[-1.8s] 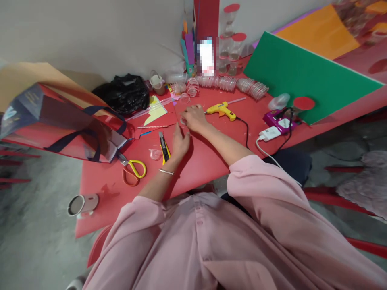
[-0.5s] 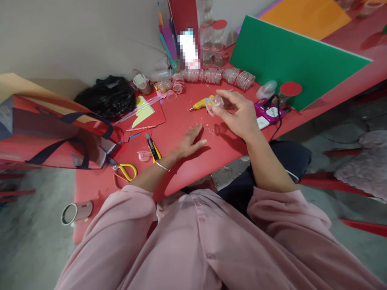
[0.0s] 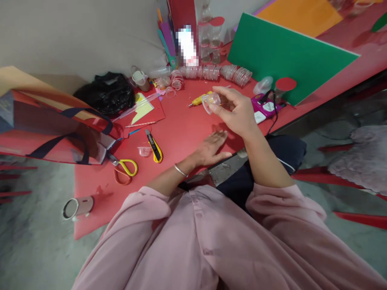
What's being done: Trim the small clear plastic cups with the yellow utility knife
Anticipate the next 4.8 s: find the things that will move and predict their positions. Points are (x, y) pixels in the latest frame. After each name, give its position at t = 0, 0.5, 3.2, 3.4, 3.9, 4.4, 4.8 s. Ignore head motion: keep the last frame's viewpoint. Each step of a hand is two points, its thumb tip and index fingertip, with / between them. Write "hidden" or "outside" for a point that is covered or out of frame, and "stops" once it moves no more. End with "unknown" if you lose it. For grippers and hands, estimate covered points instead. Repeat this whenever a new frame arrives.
small clear plastic cup: (211, 102) (212, 109) (204, 124) stops
left hand: (230, 156)/(230, 135) (245, 203)/(248, 172) unknown

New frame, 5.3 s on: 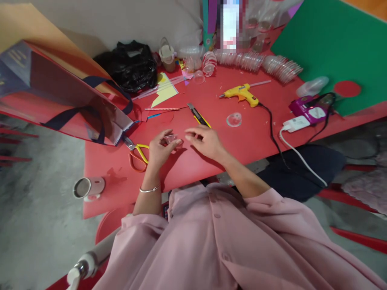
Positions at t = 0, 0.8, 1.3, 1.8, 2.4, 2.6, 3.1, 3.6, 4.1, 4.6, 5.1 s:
small clear plastic cup: (171, 140) (138, 135) (139, 136) (141, 136) (160, 134) (169, 133) (183, 138) (196, 139) stops
left hand: (180, 141)/(173, 131) (144, 129)/(139, 129) (143, 130)/(139, 131) (146, 130)/(143, 131) (170, 131)/(162, 128) (181, 135)/(170, 125) (194, 143)/(182, 127) (203, 147)/(194, 129) (200, 143)/(193, 132) stops
right hand: (189, 136)/(186, 130) (172, 135)/(166, 131) (161, 142)/(162, 133) (179, 166)/(174, 152) (216, 171)/(212, 170) (204, 164)/(198, 162) (244, 176)/(238, 165) (197, 147)/(199, 125) (202, 137)/(198, 127) (202, 139)/(198, 131) (215, 131)/(208, 120)

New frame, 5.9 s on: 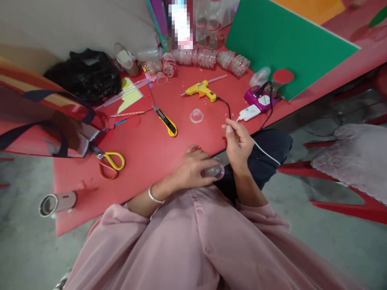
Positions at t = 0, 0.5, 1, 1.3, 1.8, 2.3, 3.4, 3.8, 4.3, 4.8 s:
small clear plastic cup: (214, 171) (149, 133) (132, 128) (133, 128) (129, 127) (137, 131) (133, 130) (131, 131) (131, 132) (131, 136)
yellow and black utility knife: (166, 121) (166, 121) (162, 115) (152, 112) (149, 114) (148, 110) (142, 118) (143, 119) (143, 121) (142, 127)
left hand: (216, 173)/(218, 164) (149, 141)/(145, 128) (120, 129)/(133, 125) (121, 126)/(135, 124) (120, 126)/(131, 124) (143, 132)/(132, 125) (124, 126)/(133, 126) (122, 126)/(132, 126) (117, 128)/(132, 128) (118, 128)/(131, 129)
right hand: (230, 129)/(224, 119) (166, 124)/(162, 113) (159, 116)/(160, 109) (151, 116)/(151, 110) (148, 119)/(148, 111) (148, 117)/(148, 106) (147, 122)/(140, 114) (148, 123)/(141, 115) (149, 125)/(143, 116) (148, 130)/(142, 122)

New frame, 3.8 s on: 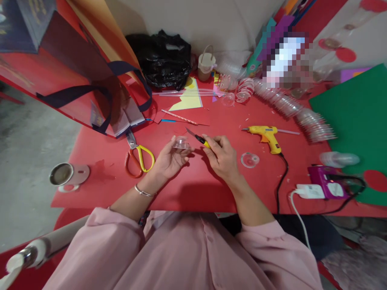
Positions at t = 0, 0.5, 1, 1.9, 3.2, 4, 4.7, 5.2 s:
small clear plastic cup: (181, 143) (180, 144) (178, 149) (177, 152) (176, 152) (177, 152) (178, 149) (191, 145)
yellow and black utility knife: (201, 140) (199, 141) (194, 146) (190, 154) (189, 153) (194, 150) (194, 149) (206, 151)
left hand: (176, 135)/(185, 139) (169, 133)/(184, 140) (170, 133)/(183, 143) (173, 135)/(187, 143) (174, 140)/(182, 147) (175, 138)/(183, 147) (174, 138)/(182, 142) (189, 134)/(194, 138)
right hand: (205, 148)/(202, 135) (203, 149)/(202, 136) (200, 154)/(198, 142) (196, 161)/(194, 149) (197, 158)/(195, 147) (200, 156)/(198, 145) (199, 156)/(196, 144) (209, 159)/(211, 147)

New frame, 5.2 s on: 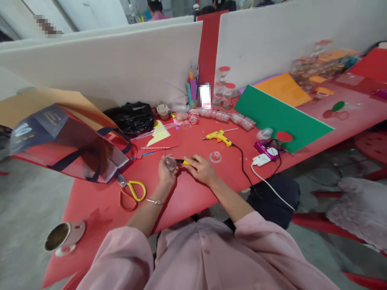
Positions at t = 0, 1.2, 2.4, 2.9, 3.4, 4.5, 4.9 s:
yellow and black utility knife: (182, 162) (188, 155) (182, 164) (184, 162) (183, 163) (187, 159) (182, 165)

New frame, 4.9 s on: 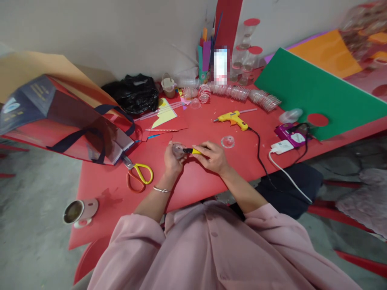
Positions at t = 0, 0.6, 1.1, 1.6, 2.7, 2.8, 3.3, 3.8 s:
yellow and black utility knife: (190, 151) (198, 142) (190, 151) (196, 144) (190, 151) (189, 150) (192, 148) (191, 147)
right hand: (195, 156)/(193, 146) (201, 148)/(200, 138) (194, 156)/(192, 146) (200, 149)/(199, 140) (194, 156)/(192, 147) (194, 156)/(192, 146) (197, 152)/(195, 143) (197, 151)/(195, 143)

